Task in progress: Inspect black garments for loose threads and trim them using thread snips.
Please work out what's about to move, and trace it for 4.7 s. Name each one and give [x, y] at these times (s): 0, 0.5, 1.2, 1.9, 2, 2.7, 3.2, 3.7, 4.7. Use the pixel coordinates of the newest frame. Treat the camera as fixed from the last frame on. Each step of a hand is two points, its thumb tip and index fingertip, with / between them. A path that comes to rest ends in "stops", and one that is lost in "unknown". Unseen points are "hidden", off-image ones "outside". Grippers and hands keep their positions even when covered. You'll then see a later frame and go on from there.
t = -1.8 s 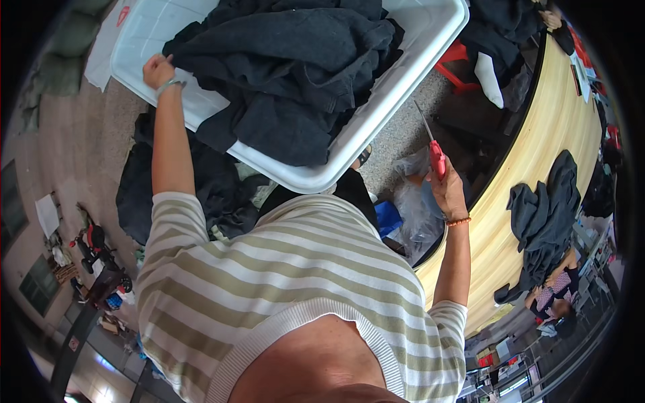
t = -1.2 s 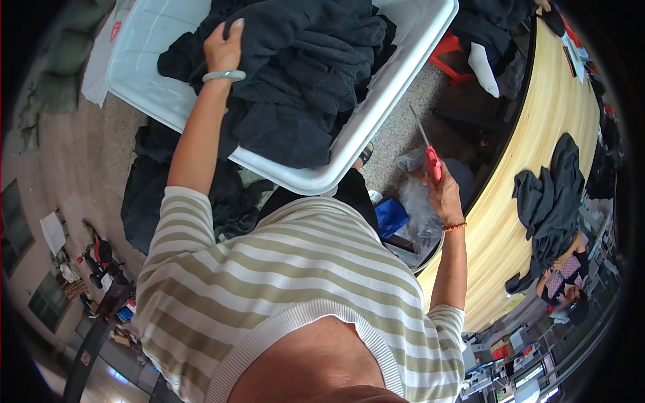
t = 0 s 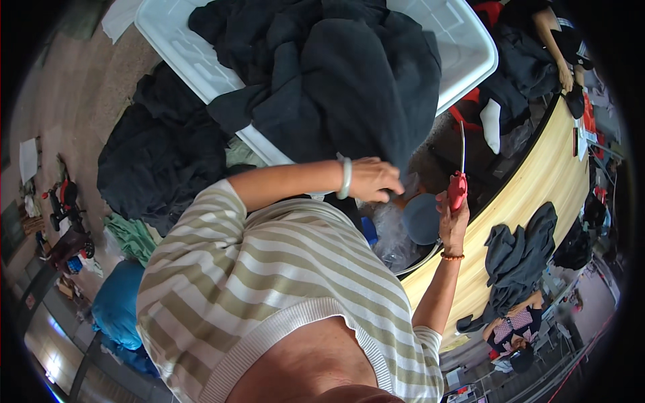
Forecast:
red tool with long metal tip: [458, 187] [440, 196] [444, 199] [441, 179] [442, 162] [438, 151] [397, 196] [401, 201] [431, 224]
black buttoned cardigan: [358, 91] [377, 91] [380, 34] [361, 96] [359, 100] [349, 101] [357, 104] [350, 103] [350, 102]
left hand: [388, 188]/[399, 183] [338, 72]/[324, 79] [424, 121]/[453, 110] [363, 71]/[360, 37] [347, 61]/[346, 40] [314, 10]/[319, 2] [335, 104]/[326, 82] [354, 154]/[358, 132] [366, 171]/[386, 154]
right hand: [445, 196]/[452, 180] [429, 205]/[436, 188] [431, 207]/[438, 192] [430, 187]/[434, 179] [428, 168]/[431, 160] [435, 159]/[442, 146] [394, 207]/[397, 195] [404, 217]/[408, 206] [429, 238]/[434, 230]

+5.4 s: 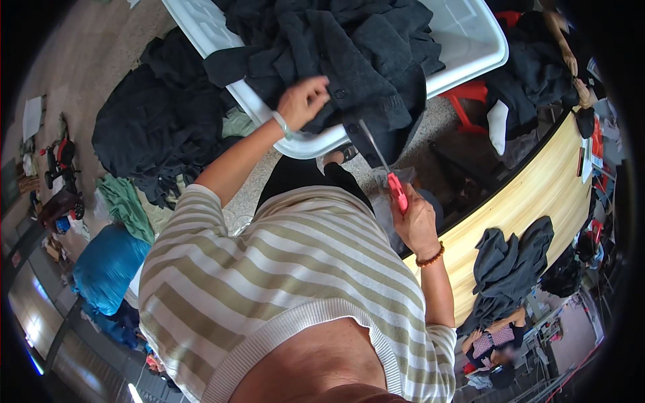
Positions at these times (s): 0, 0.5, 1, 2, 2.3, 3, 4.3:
red tool with long metal tip: [395, 186] [341, 169] [458, 183] [439, 161] [437, 149] [395, 157] [381, 153]
black buttoned cardigan: [358, 86] [358, 74] [437, 118] [545, 225] stops
black buttoned cardigan: hidden hidden hidden [343, 40] [344, 27] [362, 43] [350, 40]
left hand: [326, 102]/[325, 85] [339, 104]/[353, 75] [333, 90]/[370, 102] [275, 70]/[257, 41] [328, 37]/[324, 14] [359, 18]/[362, 22] [344, 17]/outside
right hand: [395, 199]/[398, 187] [350, 187]/[347, 171] [450, 186]/[458, 188] [429, 169]/[430, 165] [428, 156]/[439, 144] [387, 164]/[400, 153] [372, 164]/[385, 151]

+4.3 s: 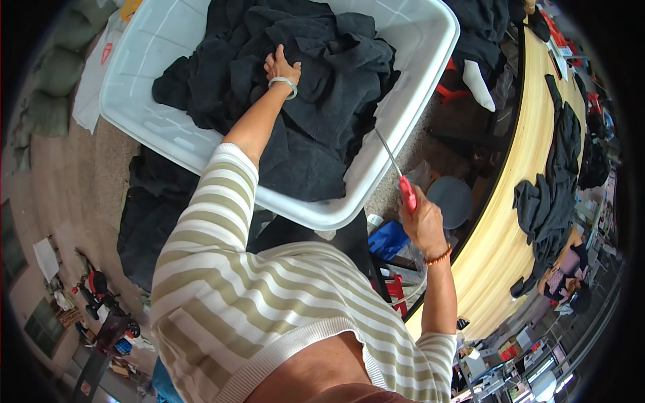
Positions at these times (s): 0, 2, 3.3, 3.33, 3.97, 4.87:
red tool with long metal tip: [406, 189] hidden [486, 182] [480, 179] [438, 177] [354, 111]
black buttoned cardigan: [317, 86] [394, 208] [531, 282] stops
black buttoned cardigan: hidden hidden [338, 86] [338, 86] [320, 81] [252, 99]
left hand: [298, 65]/[279, 48] [389, 300]/[407, 282] [413, 190]/[413, 174] [401, 180]/[401, 164] [327, 88]/[321, 83] [184, 138]/[184, 123]
right hand: [403, 204]/[408, 186] [401, 215]/[404, 190] [482, 191]/[483, 190] [477, 188]/[479, 185] [430, 183]/[439, 191] [339, 136]/[355, 131]

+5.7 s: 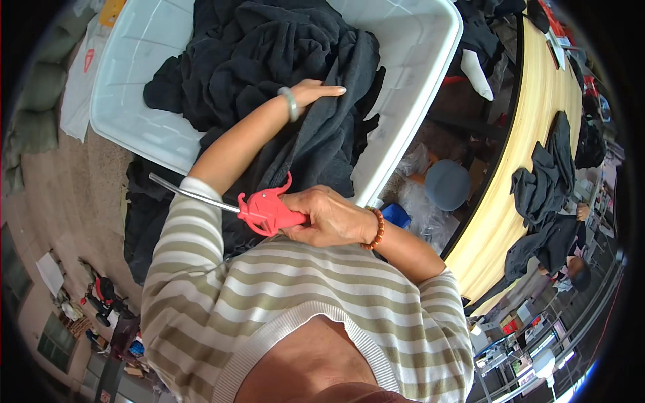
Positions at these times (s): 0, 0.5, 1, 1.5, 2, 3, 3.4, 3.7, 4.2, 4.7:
red tool with long metal tip: [264, 212] [423, 133] [335, 90] [390, 100] [354, 228] [346, 136] [354, 229] [372, 206] [355, 180] [382, 205]
black buttoned cardigan: [317, 126] [352, 173] [300, 169] [319, 185] [282, 158] [280, 180] [285, 147] [281, 164] [267, 153] [276, 165]
left hand: [340, 91]/[340, 97] [275, 236]/[279, 235] [284, 219]/[269, 213] [266, 194]/[265, 171] [178, 182]/[178, 167] [179, 168]/[180, 148] [182, 137]/[181, 125] [249, 162]/[229, 148] [295, 148]/[286, 129] [306, 175]/[298, 152]
right hand: [285, 233]/[287, 221] [402, 152]/[401, 143] [322, 118]/[340, 108] [378, 133]/[384, 123] [361, 246]/[361, 237] [353, 161]/[353, 152] [370, 237]/[371, 230] [381, 213]/[380, 203] [361, 193]/[361, 176] [389, 220]/[390, 202]

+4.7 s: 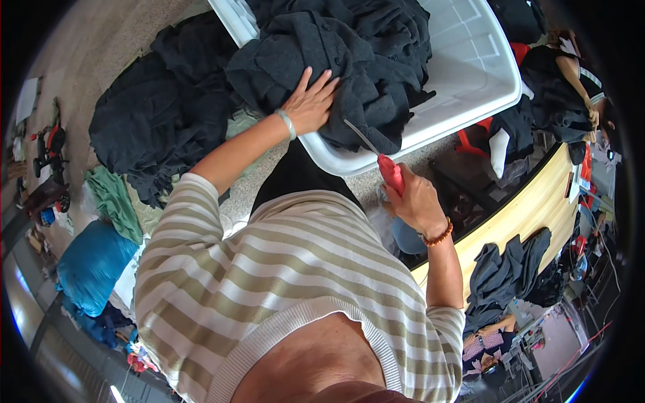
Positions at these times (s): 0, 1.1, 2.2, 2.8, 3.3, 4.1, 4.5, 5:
red tool with long metal tip: [388, 169] [395, 171] hidden hidden [449, 207] [424, 172] [405, 157] [394, 164]
black buttoned cardigan: [317, 81] [322, 73] [390, 160] [546, 283] [521, 262] stops
black buttoned cardigan: hidden hidden [378, 32] [378, 32] [356, 45] [343, 31] [334, 69] [338, 78]
left hand: [329, 112]/[339, 89] [349, 77]/[343, 80] [359, 183]/[379, 160] [414, 285]/[417, 279] [367, 97]/[371, 84] [319, 2]/[326, 10] [322, 133]/[331, 144] [324, 154]/[320, 138]
right hand: [387, 186]/[397, 172] [392, 191]/[402, 183] [407, 174]/[404, 154] [552, 295]/[547, 295] [439, 213]/[447, 209] [419, 180]/[431, 166] [404, 167]/[410, 150] [394, 176]/[399, 160]

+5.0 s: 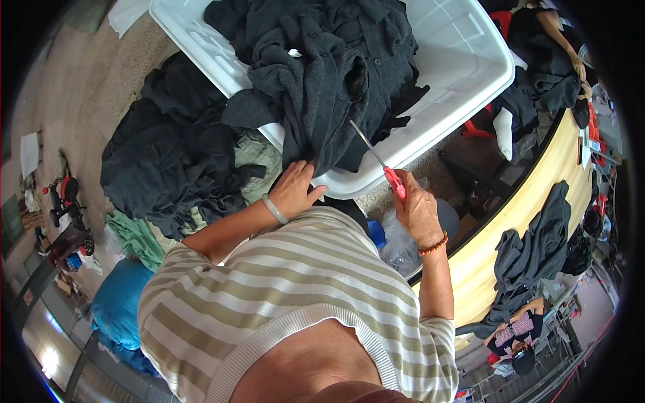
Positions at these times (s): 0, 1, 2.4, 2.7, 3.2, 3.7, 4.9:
red tool with long metal tip: [393, 179] [408, 179] [398, 170] [396, 183] [382, 181] hidden [448, 187]
black buttoned cardigan: [322, 101] [331, 120] [325, 108] [321, 110] [369, 104] [403, 188] [536, 239]
left hand: [324, 182]/[317, 166] [337, 193]/[313, 192] [348, 164]/[349, 138] [335, 185]/[333, 150] [294, 124]/[301, 97] [410, 282]/[448, 252] [354, 96]/[349, 87]
right hand: [395, 192]/[397, 175] [408, 191]/[411, 175] [403, 190]/[406, 173] [400, 199]/[405, 187] [384, 202]/[392, 202] [435, 197]/[445, 189] [441, 193]/[444, 198]

